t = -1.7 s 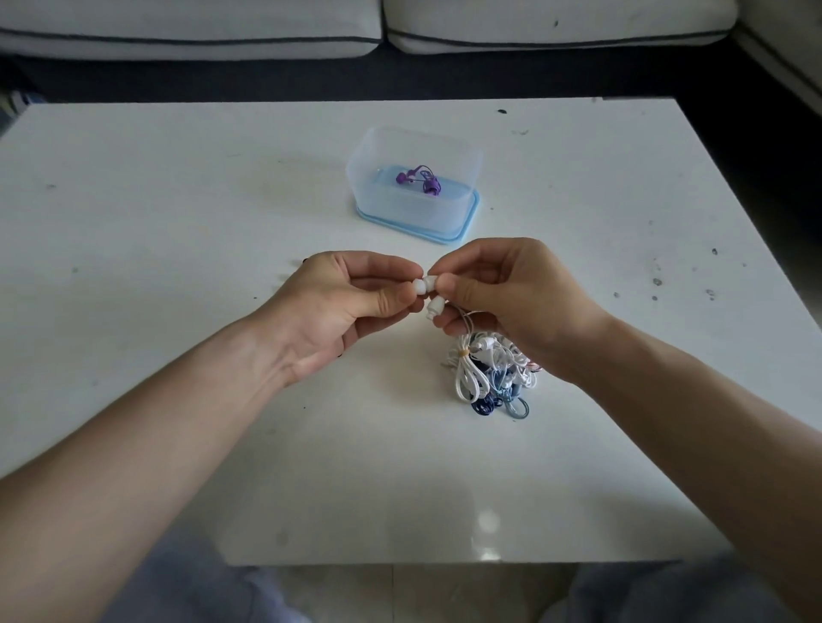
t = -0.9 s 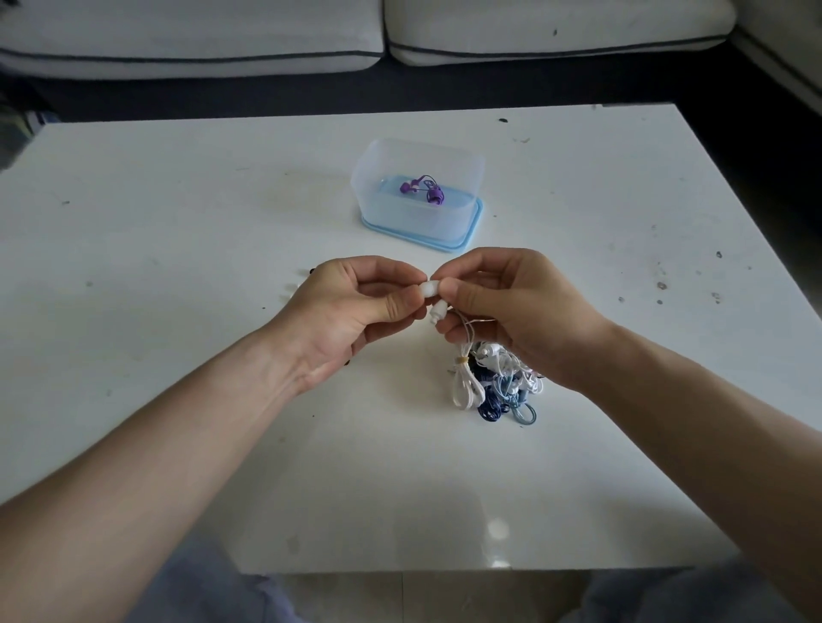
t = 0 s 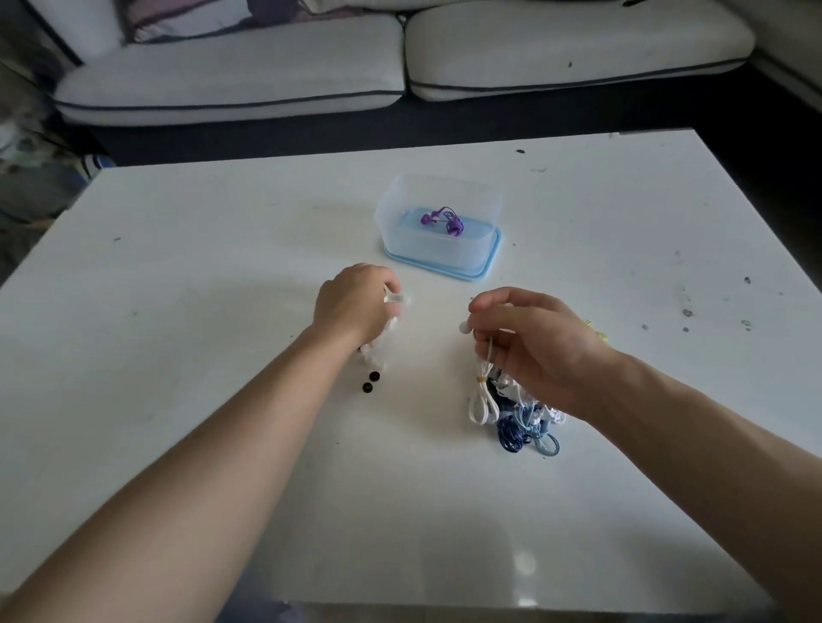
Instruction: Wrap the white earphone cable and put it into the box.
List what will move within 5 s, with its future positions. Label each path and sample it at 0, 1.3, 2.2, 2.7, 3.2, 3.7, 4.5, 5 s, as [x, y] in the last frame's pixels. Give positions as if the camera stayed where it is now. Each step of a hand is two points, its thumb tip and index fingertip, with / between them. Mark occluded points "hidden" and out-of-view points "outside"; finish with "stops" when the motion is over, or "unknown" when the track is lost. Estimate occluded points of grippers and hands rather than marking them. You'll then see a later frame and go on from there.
white earphones: [483, 378] [479, 364] [474, 376] [485, 379] [476, 383] [466, 348] [453, 192] [435, 236]
white ear tip: hidden [440, 303] [445, 319] [446, 322] [447, 322] [470, 263] hidden hidden
left hand: [393, 303]/[395, 287] [434, 321]/[435, 294] [443, 327]/[441, 309] [443, 330]/[441, 312] [443, 329]/[441, 314] [487, 383]/[473, 344] [434, 205]/[438, 186] [436, 196]/[444, 205]
right hand: [466, 329]/[473, 313] [465, 305]/[462, 294] [464, 325]/[458, 313] [464, 330]/[458, 319] [462, 331]/[457, 320] [478, 275]/[463, 264] [483, 152]/[480, 171] [486, 179]/[474, 187]

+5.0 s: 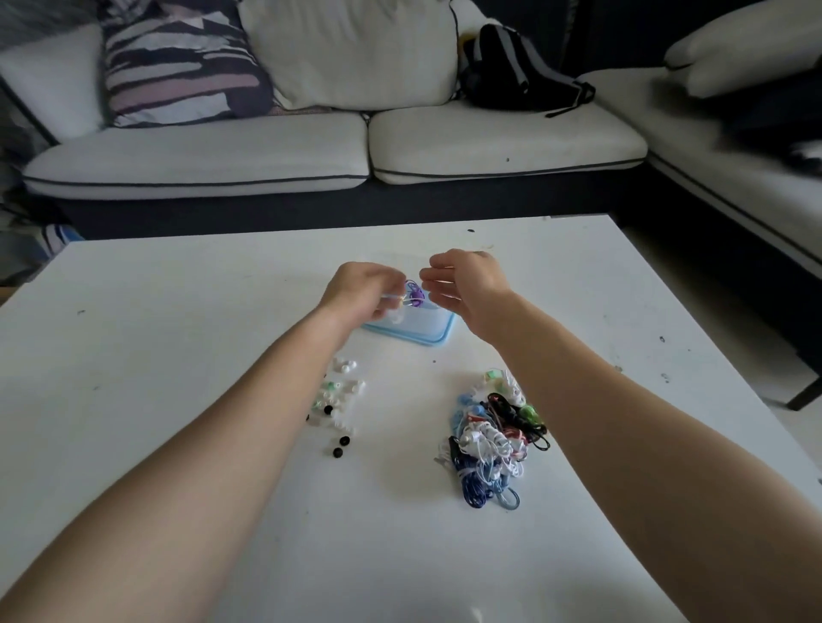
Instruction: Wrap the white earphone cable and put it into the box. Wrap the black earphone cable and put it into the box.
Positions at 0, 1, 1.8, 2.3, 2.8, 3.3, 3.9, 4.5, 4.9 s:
black earphones: [514, 419] [515, 392] [423, 403] [413, 405] [442, 445] [432, 458] [413, 447] [413, 442] [412, 449]
black ear tip: [337, 452] [337, 452] [337, 452] [337, 452] [337, 452] [354, 421] [375, 386] stops
left hand: [398, 277]/[405, 284] [485, 442]/[472, 414] [399, 392]/[420, 379] [399, 363]/[427, 378] [340, 412]/[337, 422] [331, 451]/[331, 455] [375, 398]/[370, 373] [377, 391]/[381, 372] [380, 392]/[377, 373]
right hand: [440, 264]/[430, 270] [497, 376]/[491, 368] [442, 391]/[428, 370] [408, 389]/[405, 377] [438, 352]/[421, 372] [417, 371]/[404, 380] [406, 371]/[404, 372] [404, 375]/[404, 375] [403, 379]/[401, 382]

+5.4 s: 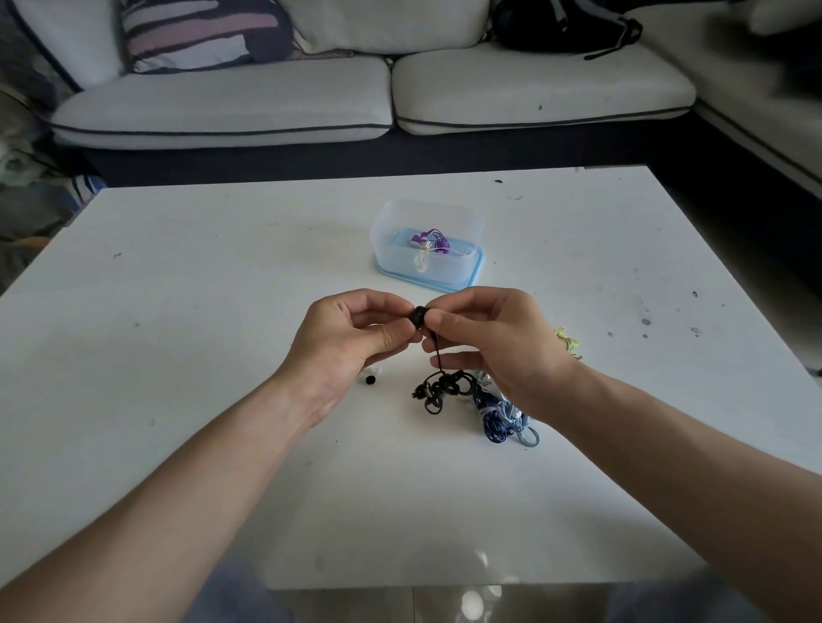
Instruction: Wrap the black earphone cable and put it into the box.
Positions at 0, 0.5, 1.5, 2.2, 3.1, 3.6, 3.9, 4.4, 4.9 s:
right hand: [430, 318]/[426, 322] [431, 318]/[429, 320] [435, 321]/[432, 322] [436, 323]/[436, 323] [436, 327]/[435, 329] [440, 327]/[440, 326] [438, 321]/[440, 322] [439, 315]/[441, 317] [439, 315]/[441, 315]

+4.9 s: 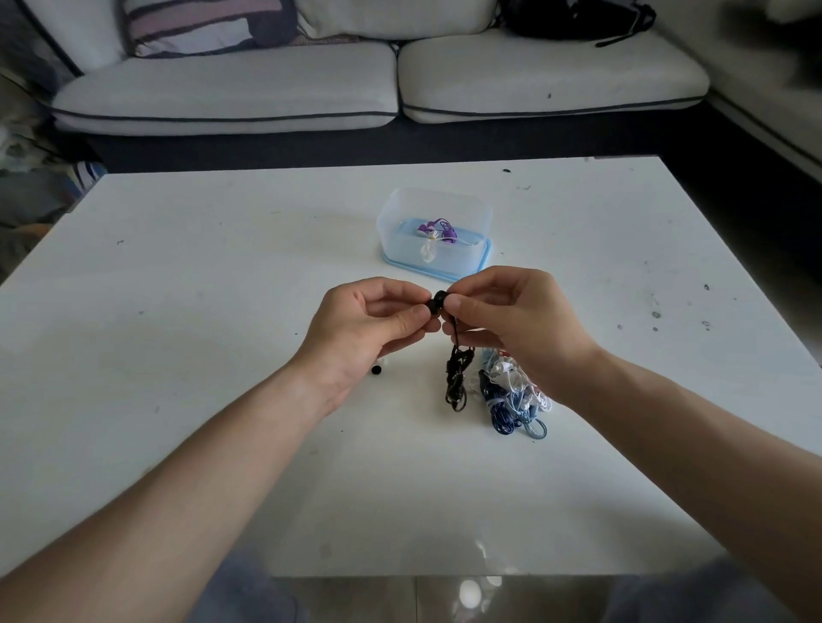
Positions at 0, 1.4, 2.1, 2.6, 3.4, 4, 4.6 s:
black earphones: [457, 364] [456, 366] [446, 362] [452, 339] [434, 351] [436, 363] [448, 370]
black ear tip: [433, 306] [433, 309] [434, 310] [451, 282] hidden hidden hidden
left hand: [424, 315]/[426, 299] [427, 318]/[427, 305] [429, 316]/[432, 303] [484, 369]/[443, 340] [408, 320]/[406, 316] [422, 308]/[411, 305] [387, 339]/[381, 334]
right hand: [449, 304]/[451, 304] [448, 311]/[450, 310] [447, 314]/[444, 313] [461, 287]/[463, 285] [445, 314]/[457, 302] [427, 306]/[423, 317] [435, 297]/[434, 317]

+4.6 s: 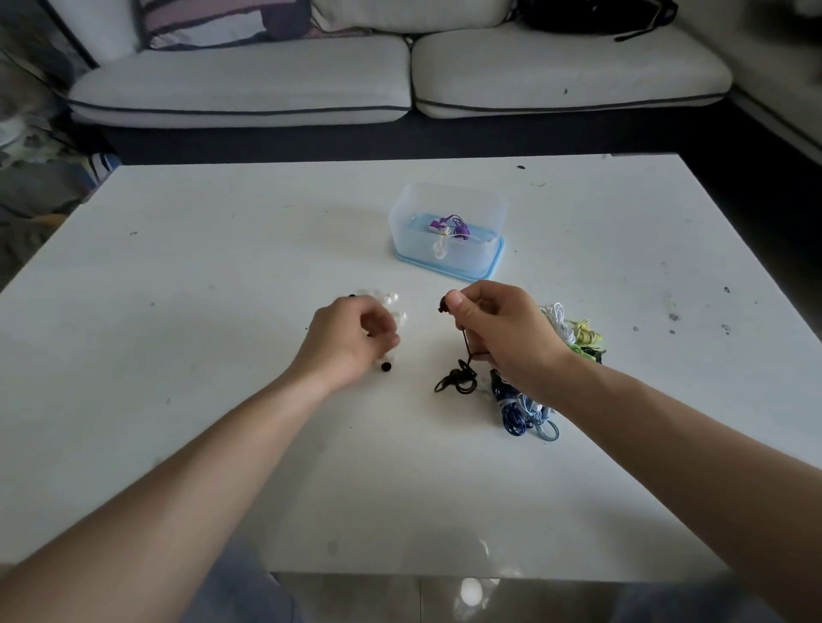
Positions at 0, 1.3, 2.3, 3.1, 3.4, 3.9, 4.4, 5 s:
black ear tip: [385, 366] [420, 308] [428, 305] [433, 309] [432, 311] [436, 306] stops
left hand: [398, 336]/[392, 331] [426, 322]/[427, 295] [423, 315]/[426, 295] [435, 319]/[436, 302] [446, 331]/[435, 302] [436, 318]/[434, 300] [434, 314]/[433, 298] [435, 310]/[433, 295]
right hand: [448, 294]/[447, 314] [446, 310]/[440, 311] [447, 303]/[443, 306] [452, 310]/[441, 312] [450, 312]/[440, 317] [456, 306]/[444, 310] stops

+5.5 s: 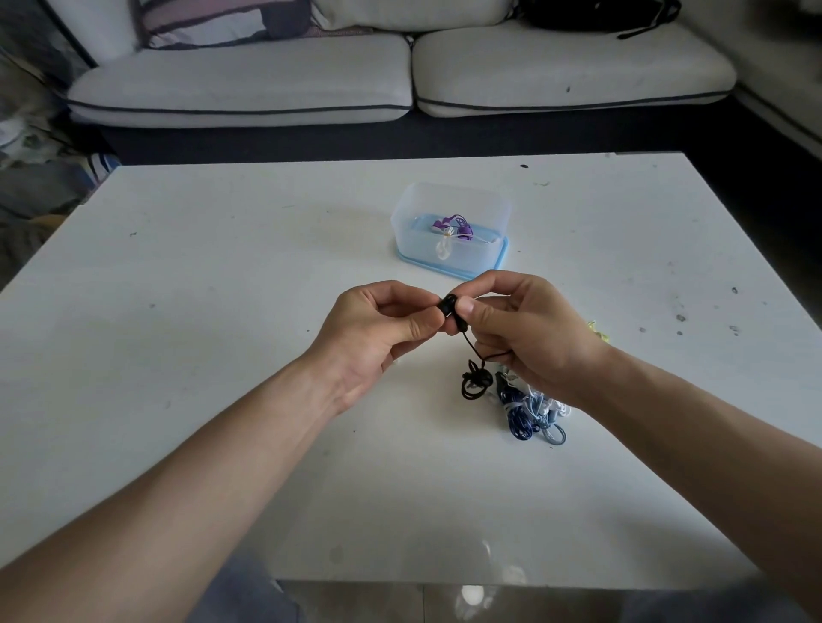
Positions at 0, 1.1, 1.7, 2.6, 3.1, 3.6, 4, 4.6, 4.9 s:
black earphones: [477, 369] [475, 368] [472, 363] [469, 360] [472, 367] [485, 289] [461, 164] [449, 222] [449, 222]
black ear tip: [443, 307] [445, 305] [444, 299] [450, 291] [450, 295] [487, 214] [490, 145] hidden hidden
left hand: [442, 322]/[433, 305] [443, 317]/[437, 306] [444, 309]/[437, 294] [432, 289]/[445, 298] [446, 298]/[448, 307] [492, 310]/[481, 273] [442, 171]/[439, 159] [430, 200]/[435, 194] [495, 278]/[499, 279]
right hand: [460, 307]/[454, 310] [458, 304]/[455, 310] [459, 299]/[454, 306] [466, 293]/[459, 300] [463, 299]/[461, 306] [501, 221]/[491, 226] [494, 150]/[489, 154] [487, 177]/[480, 189] [545, 234]/[532, 245]

